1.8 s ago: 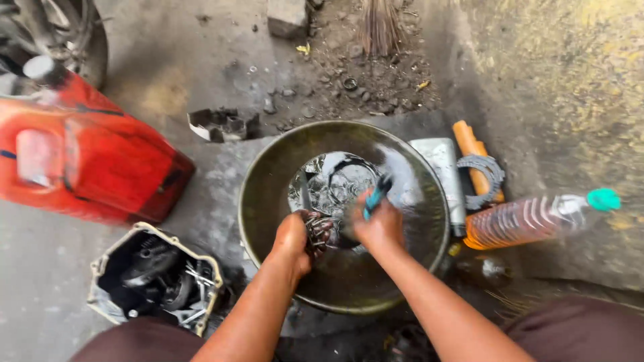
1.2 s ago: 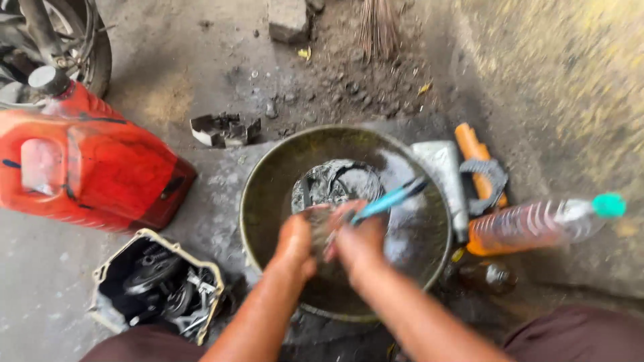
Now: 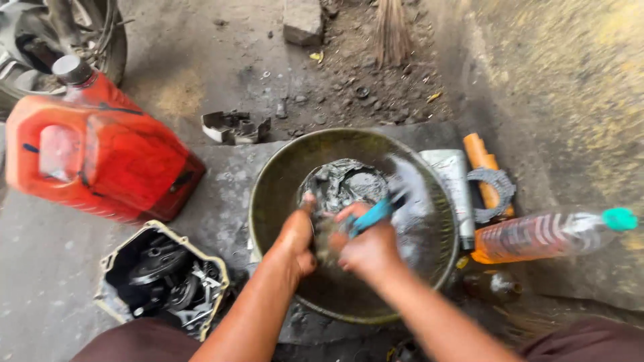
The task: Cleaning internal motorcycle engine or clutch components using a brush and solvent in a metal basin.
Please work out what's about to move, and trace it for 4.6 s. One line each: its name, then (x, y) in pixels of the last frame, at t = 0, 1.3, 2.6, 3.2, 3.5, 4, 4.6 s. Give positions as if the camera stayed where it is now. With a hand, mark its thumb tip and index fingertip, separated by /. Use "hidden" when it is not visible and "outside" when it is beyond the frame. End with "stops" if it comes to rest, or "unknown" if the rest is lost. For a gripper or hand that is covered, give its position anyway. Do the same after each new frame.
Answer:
paintbrush with blue handle: (360, 223) (380, 218) (352, 220) (361, 209) (353, 204) (356, 222) (369, 209)
small metal clutch plate with bearing: (322, 233) (319, 239) (318, 236) (320, 233) (314, 240) (320, 241) (336, 229)
left hand: (309, 198)/(331, 212) (310, 217)/(327, 223) (327, 217)/(343, 218) (315, 213)/(336, 219) (308, 223)/(321, 228) (316, 222)/(330, 227) (319, 214)/(330, 223)
right hand: (340, 232)/(346, 219) (359, 227)/(364, 229) (324, 232)/(332, 222) (330, 218)/(337, 211) (347, 207)/(355, 200) (340, 233)/(335, 221) (351, 217)/(346, 208)

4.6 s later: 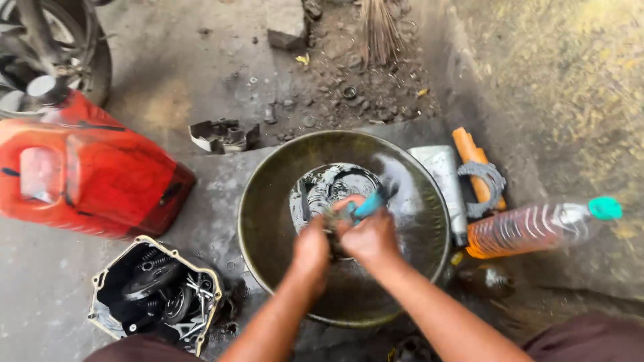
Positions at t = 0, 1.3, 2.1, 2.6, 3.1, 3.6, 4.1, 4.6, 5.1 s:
paintbrush with blue handle: (360, 210) (345, 232) (377, 214) (373, 215) (379, 208) stops
small metal clutch plate with bearing: (330, 231) (309, 238) (328, 233) (331, 237) (351, 235) (370, 248) (354, 256) (347, 255) (343, 253)
left hand: (312, 217)/(325, 225) (298, 204)/(317, 214) (307, 214)/(319, 217) (321, 223)/(329, 224) (333, 227)/(348, 213) (320, 245)/(329, 220) (342, 247)/(324, 215) (345, 257)/(339, 236) (345, 254)/(344, 236)
right hand: (342, 219)/(337, 211) (324, 239)/(324, 227) (357, 231)/(358, 221) (377, 216)/(393, 211) (360, 224)/(362, 231) (385, 243)/(390, 250) (365, 249)/(366, 255) (359, 249)/(358, 254) (356, 247)/(362, 253)

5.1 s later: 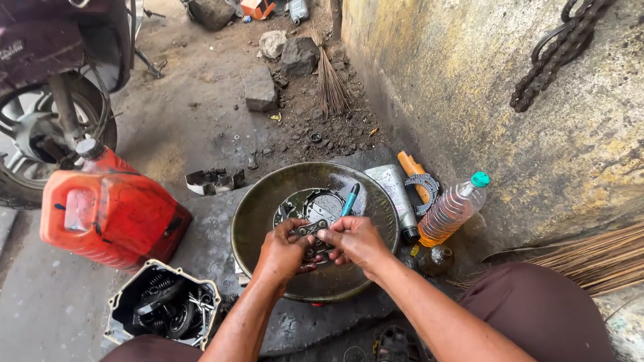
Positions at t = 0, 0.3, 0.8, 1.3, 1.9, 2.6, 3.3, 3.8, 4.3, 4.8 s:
small metal clutch plate with bearing: (312, 239) (316, 241) (294, 239) (277, 215) (273, 231) (286, 231) (291, 239) (295, 241) (297, 237) (306, 232)
small brownish squirt bottle: (435, 258) (435, 258) (421, 261) (435, 226) (417, 112) (350, 288) (340, 303) (341, 295) (344, 288) (362, 276)
left hand: (313, 238)/(312, 228) (312, 241)/(310, 227) (283, 212)/(293, 218) (262, 193)/(277, 195) (260, 208)/(283, 210) (280, 209)/(299, 216) (289, 217)/(309, 225) (297, 214)/(318, 227) (296, 214)/(318, 226) (302, 230)/(309, 215)
right hand: (321, 233)/(326, 238) (320, 236)/(327, 238) (431, 257)/(440, 234) (441, 232)/(462, 217) (425, 98)/(481, 16) (322, 283)/(310, 258) (312, 292)/(303, 268) (315, 281)/(306, 259) (312, 288)/(301, 261) (337, 271)/(325, 247)

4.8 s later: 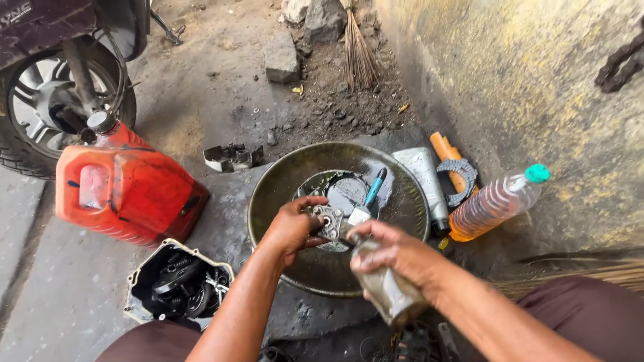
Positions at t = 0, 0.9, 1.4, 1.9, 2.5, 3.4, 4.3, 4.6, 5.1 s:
small metal clutch plate with bearing: (326, 222) (338, 215) (331, 211) (322, 229) (327, 220) (333, 207) (343, 208) (334, 202) hidden
small brownish squirt bottle: (386, 282) (379, 285) (371, 289) (359, 317) (406, 234) (457, 263) (465, 266) stops
left hand: (322, 220)/(330, 204) (329, 212)/(335, 198) (325, 218)/(328, 190) (321, 202)/(342, 210) (346, 231)/(332, 217) (329, 205)/(337, 191) (336, 205)/(342, 189) (334, 195)/(336, 181) (338, 80)/(329, 100)
right hand: (359, 272)/(347, 243) (348, 274)/(340, 246) (345, 273)/(338, 245) (336, 293)/(326, 256) (387, 238)/(405, 193) (465, 254)/(465, 229) (433, 220)/(443, 192) (443, 208)/(458, 177) (460, 196)/(470, 165)

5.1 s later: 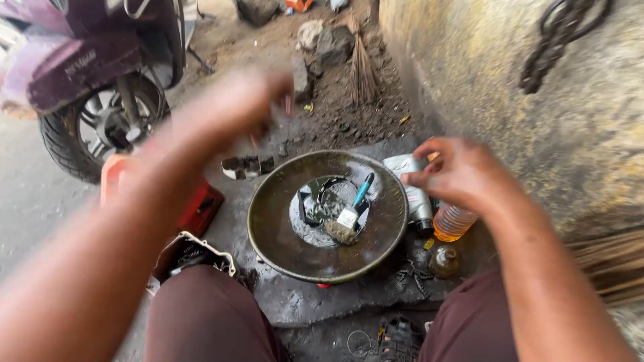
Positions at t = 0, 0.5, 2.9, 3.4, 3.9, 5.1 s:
left hand: (285, 90)/(286, 106) (328, 205)/(320, 206) outside outside unknown
right hand: (403, 183)/(419, 159) (418, 168)/(436, 148) unknown

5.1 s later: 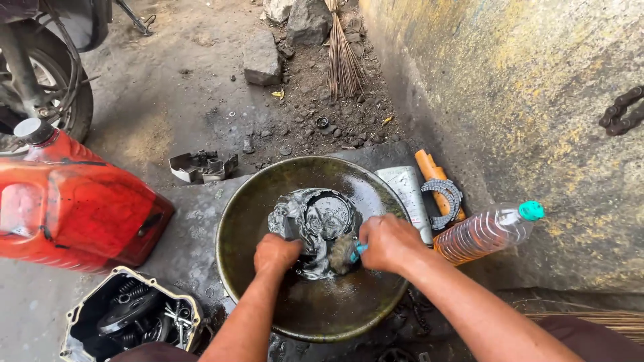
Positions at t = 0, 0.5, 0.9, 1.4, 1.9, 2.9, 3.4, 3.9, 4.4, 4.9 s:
paintbrush with blue handle: (354, 250) (353, 245) (357, 241) (359, 238) (356, 241) (371, 232) (365, 224) (356, 221) (341, 238) (328, 231)
black sheet-metal engine part: (290, 230) (283, 222) (282, 238) (274, 239) (297, 253) (278, 245) (277, 243) (311, 245) (297, 267) (305, 263)
left hand: (297, 242)/(281, 241) (276, 230)/(267, 214) (334, 234)/(329, 218) (312, 209)/(312, 209) (302, 209)/(291, 199) (306, 249)/(301, 248) (307, 256)/(298, 257) (312, 245)/(284, 232) (288, 252)/(285, 259) (291, 238)/(301, 242)
right hand: (374, 255)/(366, 241) (347, 240)/(360, 236) (355, 242)/(361, 228) (358, 235)/(362, 225) (353, 237)/(359, 226) (368, 227)/(371, 219) (364, 232)/(360, 227) (360, 230)/(356, 221) (341, 236)/(342, 234) (321, 238)/(316, 229)

